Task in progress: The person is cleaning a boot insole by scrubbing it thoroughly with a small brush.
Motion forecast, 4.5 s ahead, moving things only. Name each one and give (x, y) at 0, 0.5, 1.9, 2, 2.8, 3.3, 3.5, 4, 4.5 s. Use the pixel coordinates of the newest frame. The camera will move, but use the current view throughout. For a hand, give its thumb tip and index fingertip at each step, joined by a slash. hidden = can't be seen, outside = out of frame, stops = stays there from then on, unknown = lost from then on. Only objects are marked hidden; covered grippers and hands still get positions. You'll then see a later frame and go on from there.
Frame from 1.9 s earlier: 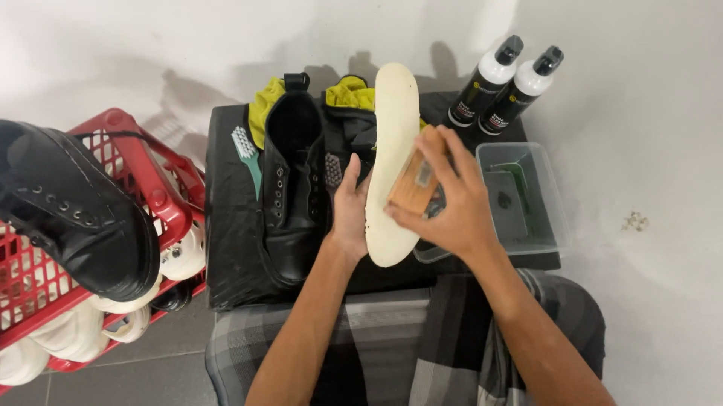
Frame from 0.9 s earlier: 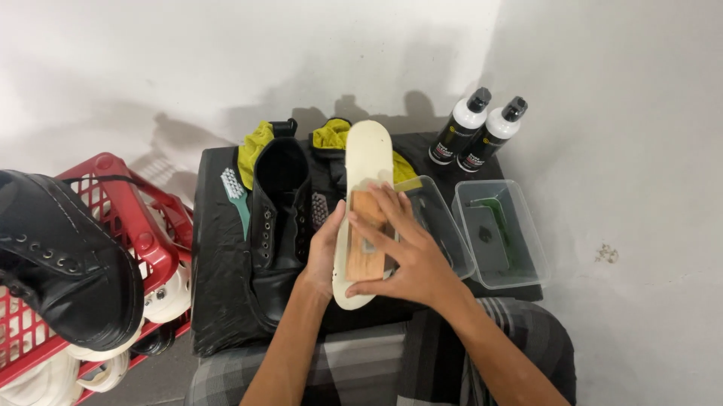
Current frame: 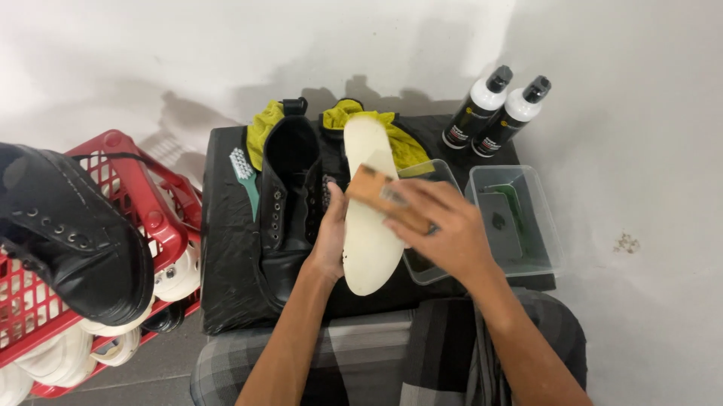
cream and grey boot insole: (372, 208) (376, 205) (389, 216) (387, 221) (376, 227) (383, 212) (385, 207) (385, 203) (369, 191)
wooden scrub brush: (390, 200) (397, 186) (422, 181) (416, 185) (403, 188) (406, 186) (406, 186) (413, 167) (421, 166)
left hand: (336, 181)/(387, 175) (358, 186)/(402, 185) (373, 196)/(409, 202) (373, 195)/(408, 204) (362, 187)/(393, 198) (379, 181)/(404, 195) (383, 180)/(407, 193) (379, 193)/(408, 182) (373, 186)/(380, 164)
right hand: (390, 219)/(393, 185) (401, 208)/(405, 170) (428, 207)/(437, 168) (423, 214)/(432, 172) (407, 219)/(414, 180) (410, 212)/(419, 176) (408, 214)/(419, 175) (411, 193)/(425, 158) (427, 191)/(441, 158)

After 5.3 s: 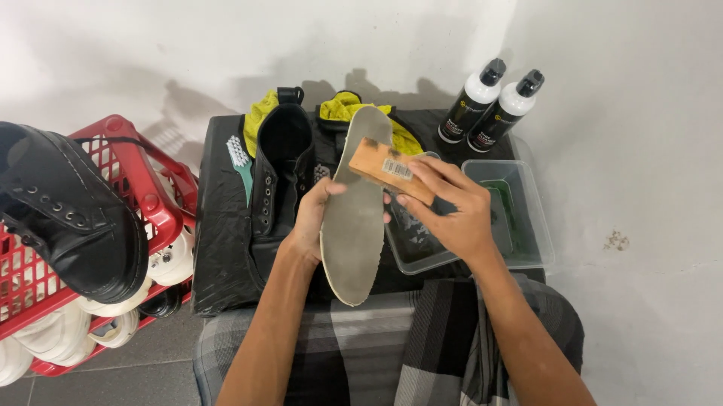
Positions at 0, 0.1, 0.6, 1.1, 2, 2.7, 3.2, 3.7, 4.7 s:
cream and grey boot insole: (357, 206) (358, 208) (359, 204) (361, 200) (358, 202) (355, 205) (358, 205) (356, 211) (334, 217)
wooden scrub brush: (392, 173) (399, 161) (399, 166) (406, 157) (403, 164) (400, 159) (392, 172) (396, 166) (390, 160)
left hand: (353, 179)/(381, 174) (346, 172)/(377, 180) (352, 163)/(385, 176) (354, 161)/(383, 182) (360, 164)/(388, 182) (357, 162)/(385, 183) (357, 166)/(376, 185) (359, 168)/(384, 188) (325, 166)/(370, 185)
right hand: (399, 192)/(409, 162) (405, 184)/(417, 155) (405, 190)/(420, 156) (401, 190)/(416, 149) (403, 193)/(414, 155) (403, 188)/(412, 155) (391, 202)/(400, 166) (395, 199)/(405, 160) (398, 182)/(395, 140)

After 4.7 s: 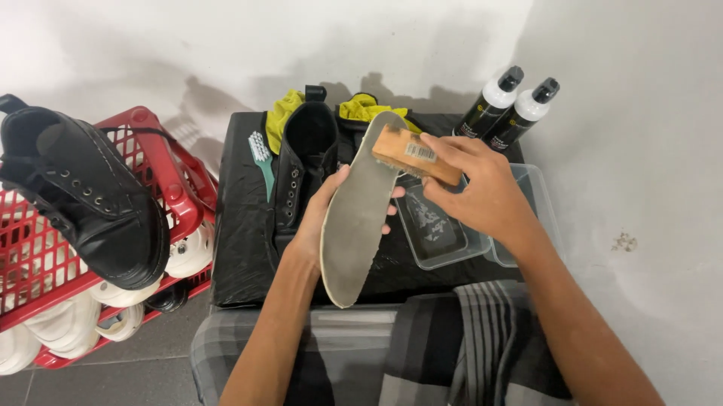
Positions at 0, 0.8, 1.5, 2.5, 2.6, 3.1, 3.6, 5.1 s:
cream and grey boot insole: (360, 209) (404, 165) (406, 169) (371, 185) (370, 188) (361, 192) (365, 207) (366, 165)
wooden scrub brush: (417, 156) (459, 116) (446, 119) (400, 129) (393, 130) (407, 125) (391, 164) (392, 216)
left hand: (355, 159)/(395, 179) (396, 97)/(437, 121) (368, 110)/(425, 130) (341, 142)/(396, 161) (345, 145)/(395, 165) (336, 155)/(385, 181) (340, 166)/(390, 199) (339, 162)/(397, 162)
right hand: (423, 177)/(422, 137) (447, 137)/(470, 97) (437, 139)/(457, 98) (399, 155)/(407, 105) (389, 148)/(399, 101) (393, 144)/(422, 100) (384, 185)/(403, 140) (382, 242)/(406, 194)

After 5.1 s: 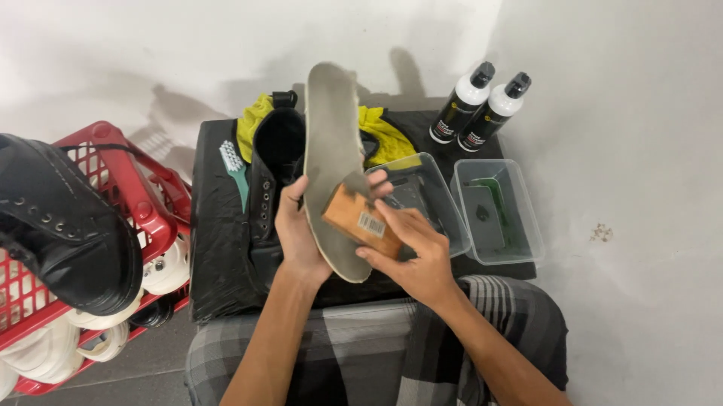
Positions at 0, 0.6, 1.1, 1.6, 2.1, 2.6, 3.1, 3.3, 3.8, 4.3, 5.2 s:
cream and grey boot insole: (334, 171) (337, 165) (324, 164) (318, 174) (328, 175) (330, 185) (339, 195) (333, 193) (341, 189) (340, 184) (352, 195)
wooden scrub brush: (365, 222) (501, 190) (493, 193) (499, 194) (451, 145) (365, 139) (378, 138) (381, 146) (381, 159) (380, 163) (421, 135)
left hand: (306, 171)/(368, 166) (309, 167)/(366, 162) (295, 181)/(347, 159) (288, 179)/(339, 162) (291, 171)/(346, 170) (297, 172)/(352, 183) (310, 175)/(360, 188) (301, 177)/(352, 189) (310, 179)/(361, 188) (306, 179)/(358, 184) (325, 187)/(370, 188)
right hand: (357, 249)/(377, 200) (496, 195)/(511, 192) (483, 203)/(500, 205) (499, 205)/(517, 200) (467, 165)/(464, 128) (374, 166)/(375, 135) (378, 161)/(383, 132) (384, 171)/(386, 137) (386, 176)/(381, 150) (373, 181)/(379, 157) (416, 144)/(427, 122)

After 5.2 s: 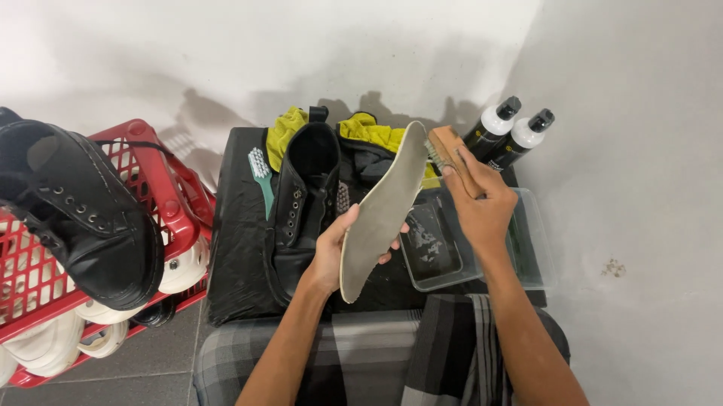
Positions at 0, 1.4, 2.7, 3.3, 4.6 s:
cream and grey boot insole: (384, 212) (393, 225) (380, 171) (325, 180) (338, 166)
wooden scrub brush: (454, 161) (466, 170) (383, 226) (357, 266) (368, 246)
left hand: (359, 202)/(400, 207) (370, 208)/(413, 212) (339, 177)/(379, 178) (295, 181)/(332, 178) (301, 195)/(342, 179)
right hand: (449, 169)/(461, 149) (456, 179)/(476, 157) (373, 242)/(383, 219) (348, 286)/(348, 257) (369, 265)/(369, 243)

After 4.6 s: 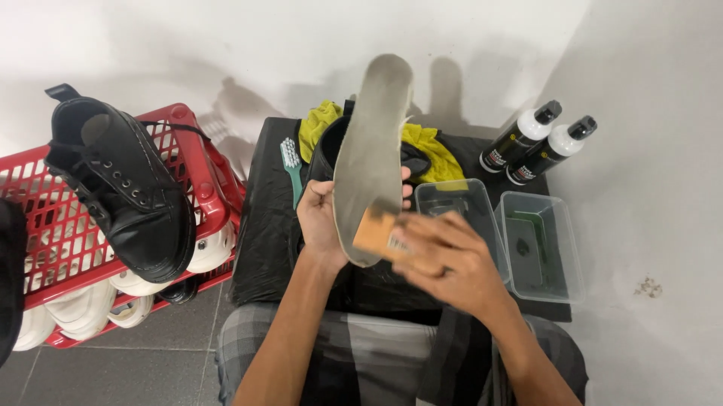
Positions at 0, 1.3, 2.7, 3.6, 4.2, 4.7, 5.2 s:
cream and grey boot insole: (371, 161) (382, 204) (410, 226) (415, 224) (411, 212) (405, 216) (399, 220)
wooden scrub brush: (395, 242) (431, 214) (478, 196) (482, 181) (452, 195) (397, 253) (399, 262)
left hand: (332, 188)/(374, 175) (356, 197)/(398, 177) (392, 221)/(422, 194) (396, 216)/(431, 198) (388, 213)/(425, 186) (376, 209)/(396, 211) (365, 206)/(364, 225)
right hand: (394, 262)/(396, 240) (420, 234)/(433, 202) (464, 206)/(485, 183) (466, 189)/(486, 168) (434, 211)/(460, 174) (395, 268)/(393, 245) (391, 274)/(392, 245)

